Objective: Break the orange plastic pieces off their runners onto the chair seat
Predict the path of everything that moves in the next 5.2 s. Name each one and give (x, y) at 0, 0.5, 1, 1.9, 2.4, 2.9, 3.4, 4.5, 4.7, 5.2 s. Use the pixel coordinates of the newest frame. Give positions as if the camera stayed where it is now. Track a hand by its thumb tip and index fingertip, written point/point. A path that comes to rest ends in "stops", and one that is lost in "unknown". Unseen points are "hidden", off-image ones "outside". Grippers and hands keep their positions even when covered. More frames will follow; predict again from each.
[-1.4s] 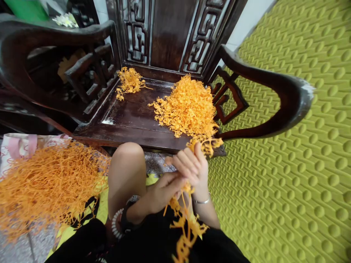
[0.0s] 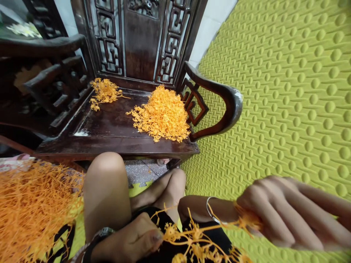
orange branched plastic runner: hidden hidden (137, 173) (148, 189) (123, 174) (137, 166) (150, 160) (166, 169) (152, 165) (164, 180)

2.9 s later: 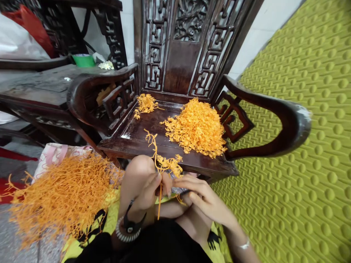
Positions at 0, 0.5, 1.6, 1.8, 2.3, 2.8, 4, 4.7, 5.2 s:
orange branched plastic runner: (169, 177) (181, 173) (197, 187) (183, 179) (195, 199) (192, 222) (141, 175) (175, 165) (191, 200)
right hand: (186, 193)/(173, 188) (199, 182)/(186, 169) (206, 183)/(197, 185) (207, 181)/(196, 190) (227, 178)/(216, 188) outside/(288, 248) unknown

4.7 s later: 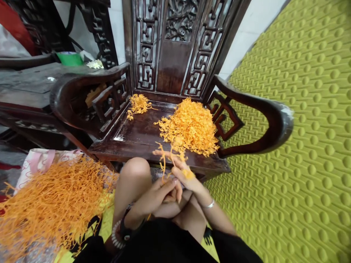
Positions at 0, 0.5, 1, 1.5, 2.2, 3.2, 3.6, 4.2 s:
orange branched plastic runner: (170, 167) (187, 200) (159, 199) (159, 184) (166, 179) (166, 181) (173, 184) (127, 173)
left hand: (176, 175)/(176, 197) (190, 200)/(191, 230) (166, 202)/(164, 235) (158, 182)/(150, 210) (164, 179)/(156, 206) (165, 180)/(153, 205) (172, 180)/(160, 202) (111, 166)/(108, 188)
right hand: (172, 172)/(160, 157) (243, 172)/(216, 193) (340, 168)/(298, 194) (200, 115)/(213, 112) (171, 145)/(177, 157) (193, 114)/(195, 119) (177, 146)/(176, 153) (201, 112)/(199, 120)

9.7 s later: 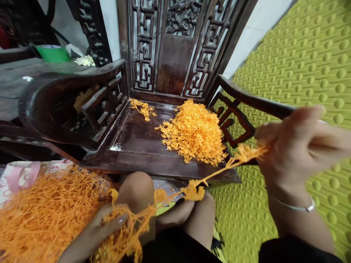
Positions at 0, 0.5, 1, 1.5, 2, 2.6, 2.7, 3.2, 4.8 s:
orange branched plastic runner: hidden (161, 214) (127, 174) (179, 161) (240, 187) (323, 196) (336, 196) (283, 177) hidden

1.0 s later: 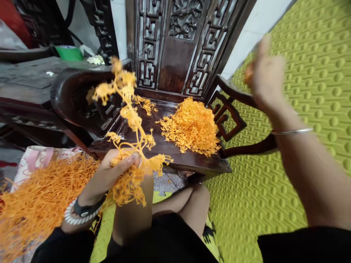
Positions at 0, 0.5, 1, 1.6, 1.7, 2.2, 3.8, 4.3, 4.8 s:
orange branched plastic runner: (132, 146) (173, 138) (217, 156) (272, 157) (277, 154) (250, 149) hidden (171, 164) (176, 176)
left hand: (135, 156)/(133, 171) (176, 157)/(173, 163) (194, 169)/(185, 176) (193, 150)/(189, 130) (216, 163)/(211, 129) (240, 165)/(232, 171) unknown
right hand: (244, 54)/(233, 77) (224, 110)/(185, 119) (258, 124)/(255, 146) outside/(309, 152) outside/(286, 143) (278, 122)/(252, 140) (198, 147)/(199, 146) (173, 156)/(174, 165) (203, 170)/(196, 174)

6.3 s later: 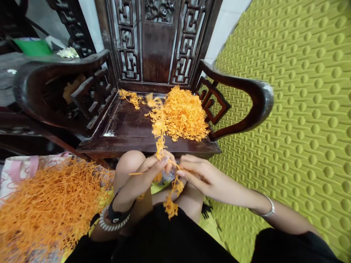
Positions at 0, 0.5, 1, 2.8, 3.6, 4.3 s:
orange branched plastic runner: (165, 157) (167, 159) (156, 135) (73, 186) (132, 155) (133, 167)
left hand: (166, 156)/(166, 173) (154, 133)/(162, 151) (145, 130)/(150, 154) (34, 159)/(52, 178) (134, 136)/(129, 154) (126, 154)/(128, 180)
right hand: (180, 170)/(180, 177) (170, 146)/(169, 161) (166, 167)/(173, 179) (189, 158)/(184, 156) (153, 138)/(164, 150) (203, 113)/(188, 146)

